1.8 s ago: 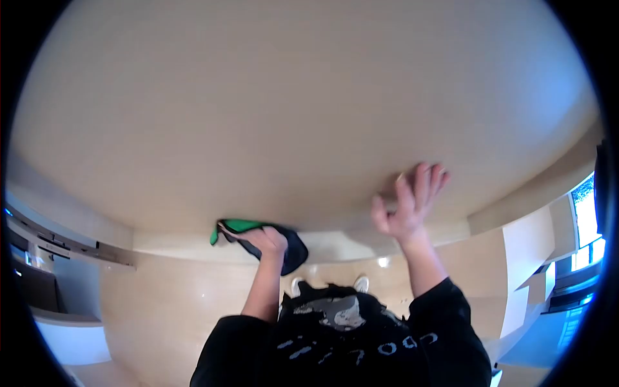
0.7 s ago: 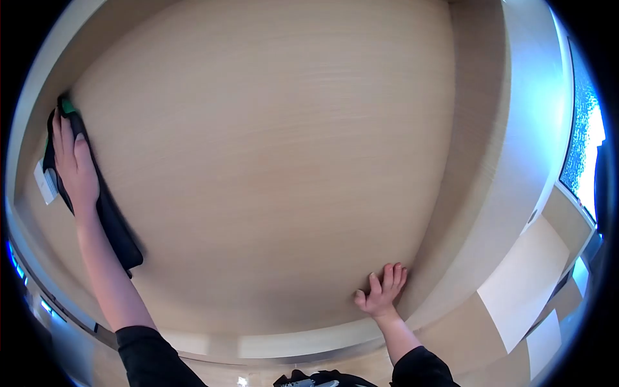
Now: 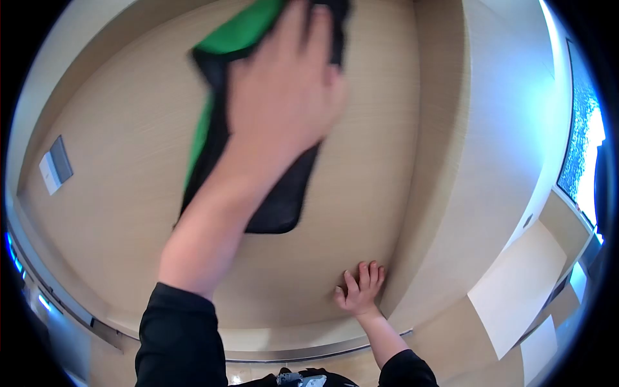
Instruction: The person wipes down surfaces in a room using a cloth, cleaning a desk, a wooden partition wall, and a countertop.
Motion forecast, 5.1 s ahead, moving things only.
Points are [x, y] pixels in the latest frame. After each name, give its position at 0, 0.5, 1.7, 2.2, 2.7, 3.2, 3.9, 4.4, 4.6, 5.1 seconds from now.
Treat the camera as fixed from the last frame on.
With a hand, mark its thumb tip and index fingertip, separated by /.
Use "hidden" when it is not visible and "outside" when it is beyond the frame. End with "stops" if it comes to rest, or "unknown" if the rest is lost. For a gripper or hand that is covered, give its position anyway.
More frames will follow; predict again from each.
green and dark gray cloth: [261, 116] [340, 115] [112, 222] [259, 152] [309, 220] [152, 256] [354, 243] [167, 287] [189, 291] [354, 291]
left hand: [327, 71]/[318, 15] [414, 80]/[407, 30] [95, 179]/[77, 164] [307, 108]/[296, 66] [350, 226]/[361, 190] [146, 232]/[120, 217] [383, 247]/[390, 214] [159, 269]/[134, 258] [184, 280]/[156, 271] [371, 295]/[382, 277]
right hand: [337, 288]/[346, 270] [337, 287]/[344, 270] [335, 288]/[346, 268] [334, 288]/[344, 269] [341, 287]/[352, 266] [327, 284]/[336, 266] [404, 265]/[429, 241] [406, 260]/[439, 238] [405, 258]/[436, 237] [412, 255]/[439, 238]

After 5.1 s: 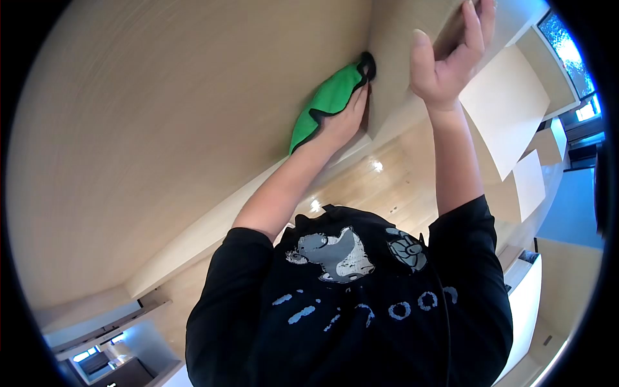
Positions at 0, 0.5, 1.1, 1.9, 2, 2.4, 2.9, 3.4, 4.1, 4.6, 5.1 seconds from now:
green and dark gray cloth: [331, 102] [326, 134] [325, 142] [322, 143] [322, 144] [310, 154] [235, 199] [164, 224] [261, 142] [309, 139] [176, 223]
left hand: [356, 102]/[363, 75] [347, 141]/[360, 122] [362, 149]/[361, 127] [362, 149]/[363, 131] [361, 152]/[364, 134] [353, 149]/[347, 129] [260, 191]/[257, 184] [171, 209]/[142, 219] [302, 127]/[287, 111] [334, 141]/[335, 123] [172, 216]/[152, 218]
right hand: [422, 31]/[473, 6] [433, 33]/[477, 9] [435, 35]/[479, 12] [432, 39]/[482, 16] [429, 35]/[477, 14] [430, 21]/[472, 1] [438, 34]/[478, 16] [432, 39]/[482, 18] [425, 43]/[474, 20] [426, 40]/[473, 18] [426, 50]/[471, 24]

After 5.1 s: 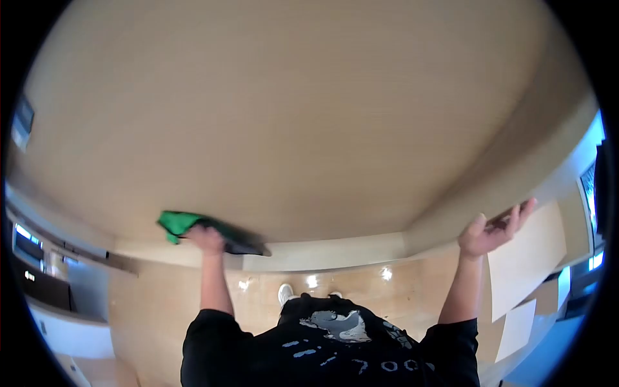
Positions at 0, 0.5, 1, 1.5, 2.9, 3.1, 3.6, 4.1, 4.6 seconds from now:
green and dark gray cloth: [208, 232] [224, 194] [223, 191] [225, 196] [500, 285] [503, 284] [508, 279] [499, 285] [503, 285]
left hand: [209, 225]/[189, 213] [249, 179]/[198, 151] [230, 171]/[211, 146] [221, 165]/[212, 146] [505, 295]/[509, 285] [512, 291]/[516, 281] [511, 274]/[515, 263] [496, 281]/[499, 263] unknown
right hand: [482, 213]/[519, 203] [482, 208]/[515, 200] [476, 206]/[511, 197] [466, 207]/[504, 196] outside [431, 377]/[427, 379] [498, 295]/[507, 289] [492, 301]/[499, 294] [499, 294]/[507, 287]

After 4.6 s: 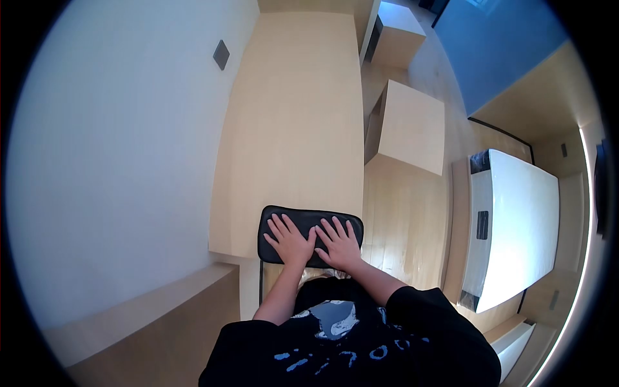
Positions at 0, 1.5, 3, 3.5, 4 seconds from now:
green and dark gray cloth: [310, 237] [318, 61] [285, 29] [266, 86] [299, 113]
right hand: [319, 251]/[319, 227] [325, 67]/[325, 52] [292, 32]/[288, 23] [274, 82]/[258, 78] [314, 98]/[295, 92]

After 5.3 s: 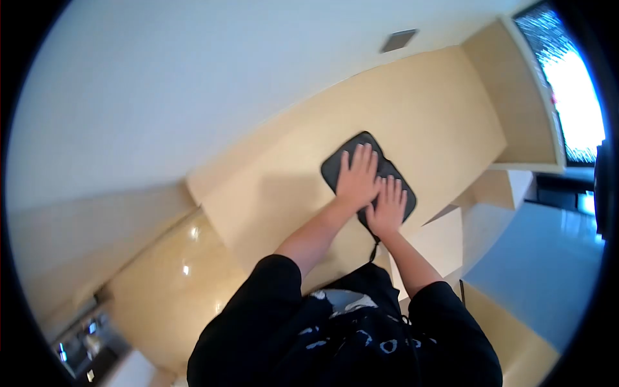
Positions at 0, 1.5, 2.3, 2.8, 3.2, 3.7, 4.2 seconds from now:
green and dark gray cloth: [368, 184] [357, 226] [315, 250] [294, 266] [269, 305] [238, 353] [198, 378]
left hand: [375, 181]/[369, 153] [358, 233]/[335, 214] [316, 258]/[298, 250] [280, 278]/[266, 274] [267, 315]/[261, 312] [242, 362]/[239, 362] [210, 386]/outside
right hand: [366, 205]/[382, 181] [380, 227]/[374, 204] [335, 240]/[325, 220] [313, 254]/[302, 243] [279, 298]/[274, 293] [234, 342]/[229, 338] [187, 370]/[182, 364]

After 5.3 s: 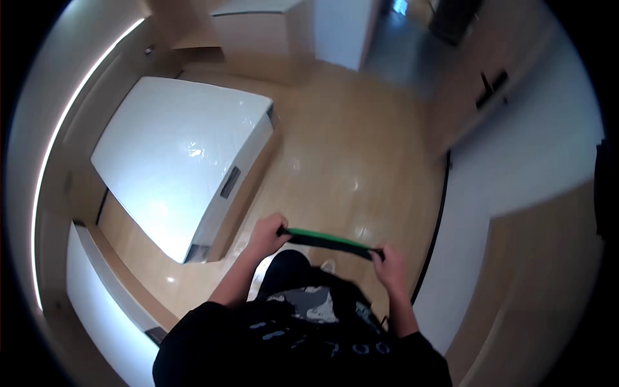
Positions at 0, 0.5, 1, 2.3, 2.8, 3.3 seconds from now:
green and dark gray cloth: [329, 242] [325, 102] [320, 47] [276, 9] [262, 8] [250, 10]
left hand: [291, 236]/[283, 227] [295, 108]/[288, 104] [299, 55]/[293, 51] [275, 9]/[270, 8] [257, 12]/[255, 9] [243, 14]/[244, 10]
right hand: [370, 253]/[377, 250] [360, 103]/[362, 100] [344, 44]/[345, 42] [273, 12]/[271, 9] [257, 9]/[256, 6] [245, 11]/[247, 8]

